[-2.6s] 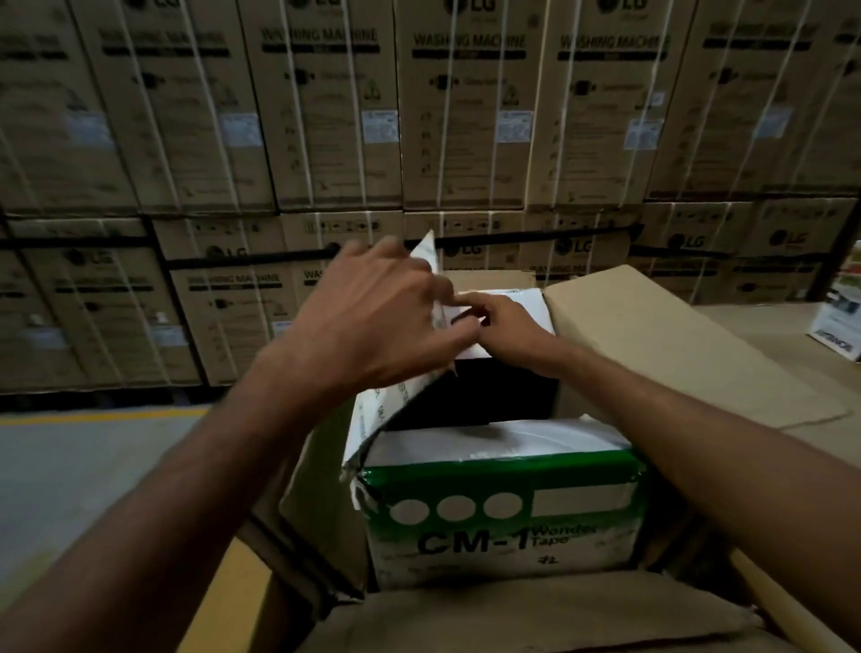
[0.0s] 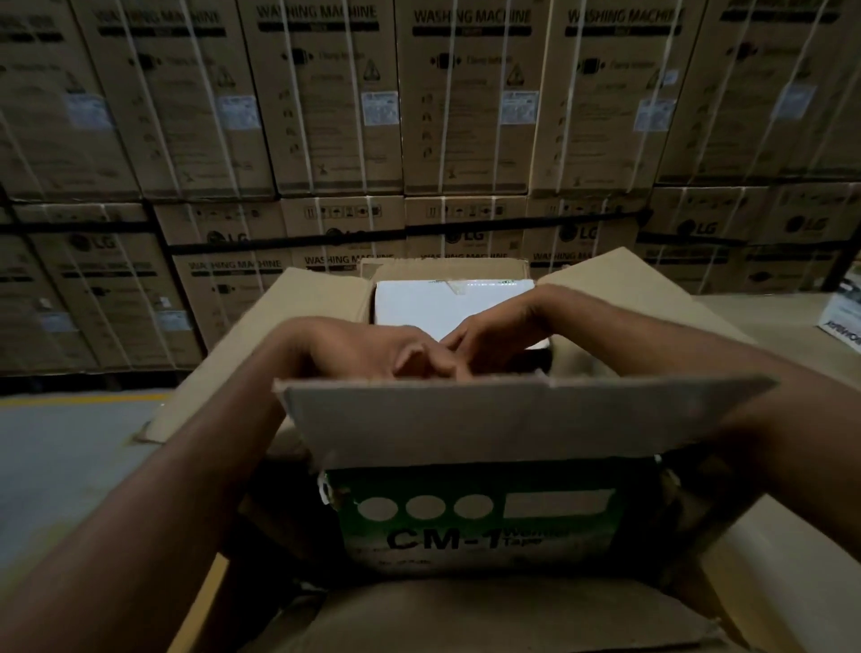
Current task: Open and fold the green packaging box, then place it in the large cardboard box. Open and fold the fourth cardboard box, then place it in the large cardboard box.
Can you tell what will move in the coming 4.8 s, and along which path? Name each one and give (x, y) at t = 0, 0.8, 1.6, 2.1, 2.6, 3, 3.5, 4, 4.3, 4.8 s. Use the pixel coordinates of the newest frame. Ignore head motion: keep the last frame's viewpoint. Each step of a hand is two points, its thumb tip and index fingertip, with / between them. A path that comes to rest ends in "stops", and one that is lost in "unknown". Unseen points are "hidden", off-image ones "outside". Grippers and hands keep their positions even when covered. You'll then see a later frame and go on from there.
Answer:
green and white CM-1 tape box: (491, 451) (476, 455) (460, 437) (465, 414) (463, 389) stops
left hand: (426, 429)/(467, 419) (432, 410)/(430, 400) (387, 284)/(385, 276) (423, 307)/(416, 277) (506, 374)/(493, 340) (678, 466)/(632, 416) outside outside outside outside
right hand: (457, 376)/(436, 386) (458, 391)/(454, 351) (473, 290)/(464, 269) (492, 322)/(480, 281) (579, 386)/(575, 342) (718, 464)/(708, 430) outside outside outside outside

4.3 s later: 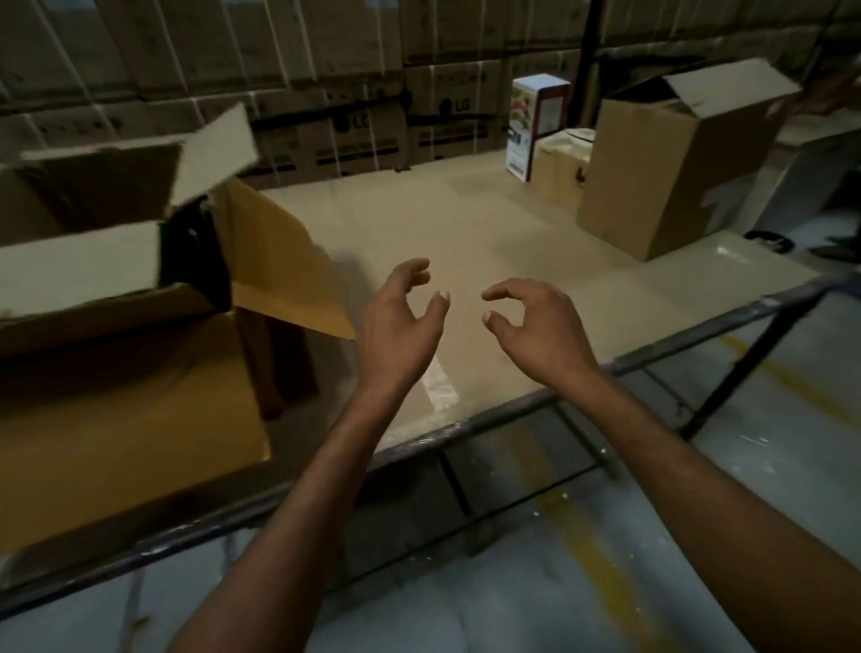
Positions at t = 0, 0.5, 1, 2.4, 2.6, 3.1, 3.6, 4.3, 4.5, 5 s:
plain brown cardboard box with white label: (679, 162) (679, 162) (679, 162) (641, 199) (641, 203) (617, 218) (636, 220) (728, 314) (799, 382) (486, 13)
left hand: (454, 287)/(434, 256) (639, 251)/(624, 230) (678, 156)/(665, 145) (629, 128)/(613, 124) (656, 129)/(636, 123) (716, 137)/(691, 126) (746, 136)/(695, 169) outside unknown
right hand: (492, 315)/(489, 299) (667, 276)/(664, 258) (707, 169)/(715, 147) (788, 118)/(773, 127) (823, 70)/(799, 97) (690, 112)/(684, 114) (722, 103)/(690, 126) (832, 191)/(732, 146) outside/(736, 174) (643, 65)/outside

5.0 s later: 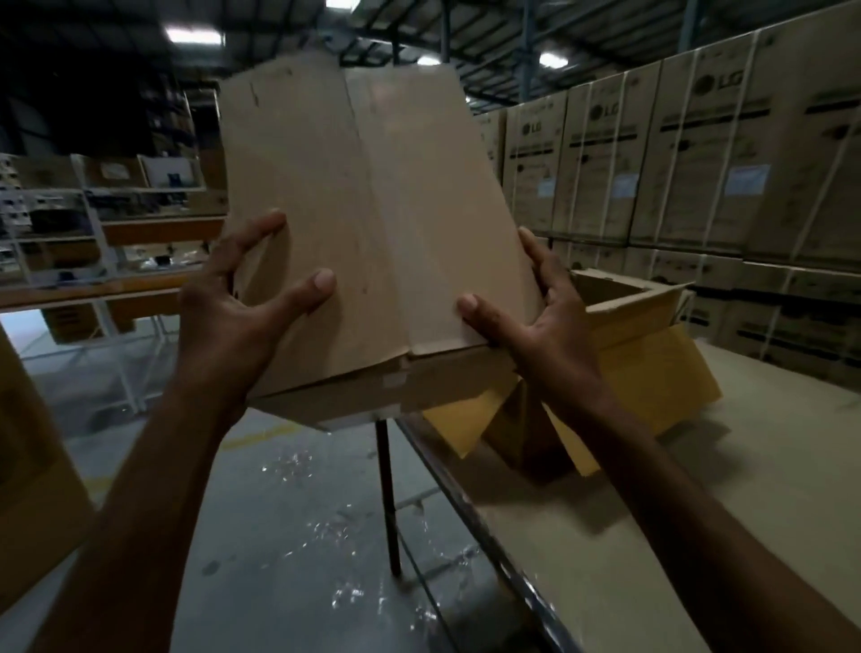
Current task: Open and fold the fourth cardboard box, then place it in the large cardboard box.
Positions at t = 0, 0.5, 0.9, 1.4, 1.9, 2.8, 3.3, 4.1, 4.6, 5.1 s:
plain brown cardboard box with white label: (377, 256) (473, 161) (494, 197) (507, 219) (518, 250) (519, 275) (510, 276) (526, 274) (535, 279) (498, 257)
left hand: (331, 267)/(285, 201) (443, 161)/(424, 124) (477, 188)/(475, 166) (501, 192)/(507, 181) (522, 218)/(530, 216) (513, 234)/(525, 244) (474, 258)/(480, 257) (566, 273)/(588, 272) (553, 261)/(556, 267) (507, 244)/(506, 249)
right hand: (471, 294)/(522, 222) (517, 190)/(568, 143) (526, 210)/(558, 182) (537, 211)/(570, 198) (543, 228)/(549, 235) (524, 255)/(526, 253) (494, 267)/(494, 266) (567, 278)/(573, 272) (560, 266)/(560, 274) (523, 242)/(514, 253)

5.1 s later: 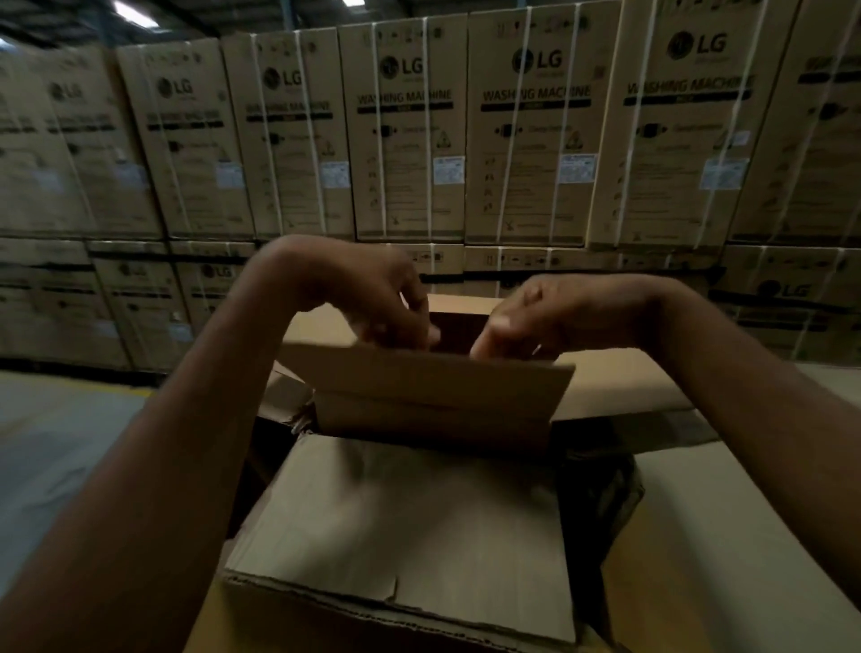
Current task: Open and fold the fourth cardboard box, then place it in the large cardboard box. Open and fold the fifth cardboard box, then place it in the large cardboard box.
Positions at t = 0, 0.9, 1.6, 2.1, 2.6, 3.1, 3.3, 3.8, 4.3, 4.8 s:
plain brown cardboard box with white label: (437, 377) (444, 403) (451, 431) (447, 405) (455, 361) stops
left hand: (435, 332)/(425, 341) (427, 352)/(438, 310) (419, 310)/(426, 298) (382, 333)/(399, 303) (442, 356)/(457, 328) (619, 479)/(606, 416) (773, 630)/(727, 531) outside unknown
right hand: (498, 326)/(475, 355) (481, 350)/(472, 306) (497, 316)/(491, 305) (513, 357)/(512, 325) (513, 377)/(521, 356) (683, 478)/(671, 448) (821, 600)/(795, 550) outside unknown

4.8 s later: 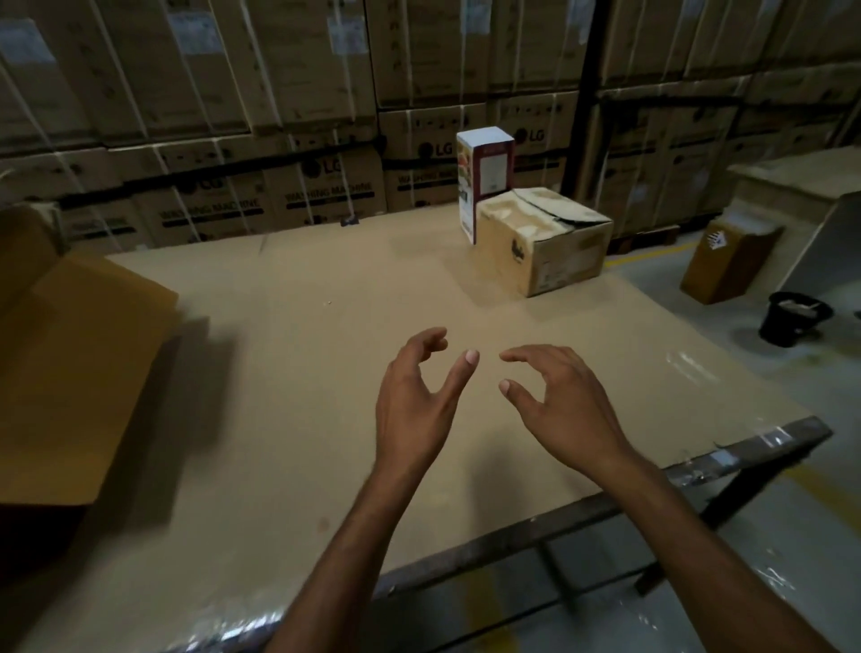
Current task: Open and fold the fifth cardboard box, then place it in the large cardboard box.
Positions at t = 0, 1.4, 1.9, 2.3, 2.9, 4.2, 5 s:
small worn cardboard box with white top: (542, 240) (551, 228) (526, 281) (523, 314) (467, 404) hidden outside
left hand: (472, 350)/(445, 328) (545, 227)/(532, 233) (518, 283)/(500, 294) (539, 319)/(513, 336) (599, 506)/(537, 546) unknown
right hand: (505, 381)/(501, 354) (577, 222)/(588, 219) (563, 274)/(578, 265) (575, 302)/(572, 284) (590, 413)/(539, 343) unknown

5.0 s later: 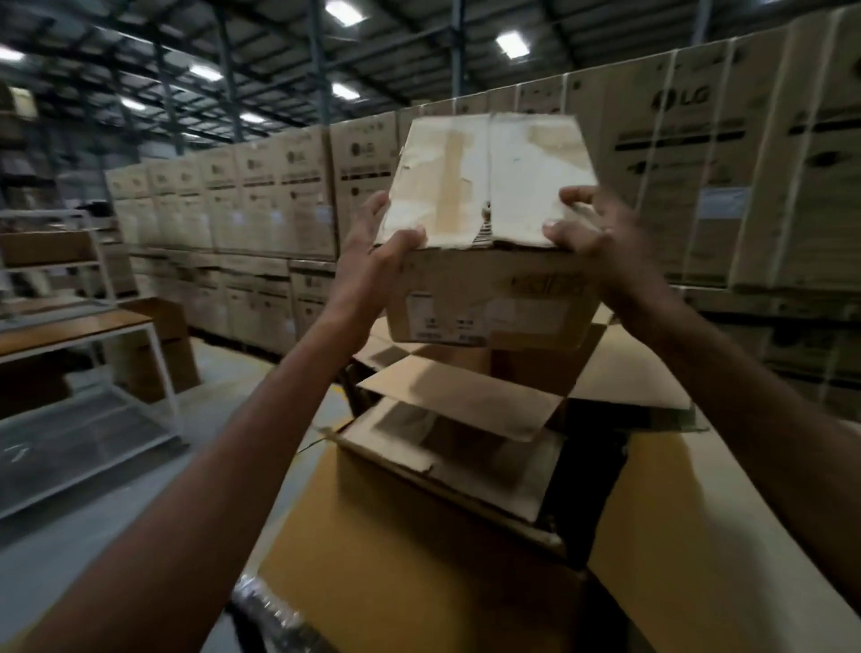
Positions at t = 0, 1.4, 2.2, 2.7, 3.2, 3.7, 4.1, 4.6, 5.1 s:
small worn cardboard box with white top: (491, 222) (518, 320) (513, 364) (509, 400) (512, 416) (511, 403) (517, 407) (497, 396) (516, 408)
left hand: (417, 228)/(389, 190) (490, 285)/(485, 290) (487, 333)/(483, 326) (463, 401)/(484, 410) (462, 413)/(500, 418) (528, 392)/(570, 381) (493, 412)/(504, 421) (453, 371)/(462, 370) (467, 400)/(487, 409)
right hand: (549, 218)/(559, 188) (541, 302)/(601, 296) (537, 341)/(569, 340) (537, 409)/(548, 414) (514, 402)/(514, 402) (573, 373)/(577, 369) (545, 399)/(546, 406) (527, 408)/(487, 372) (564, 423)/(545, 431)

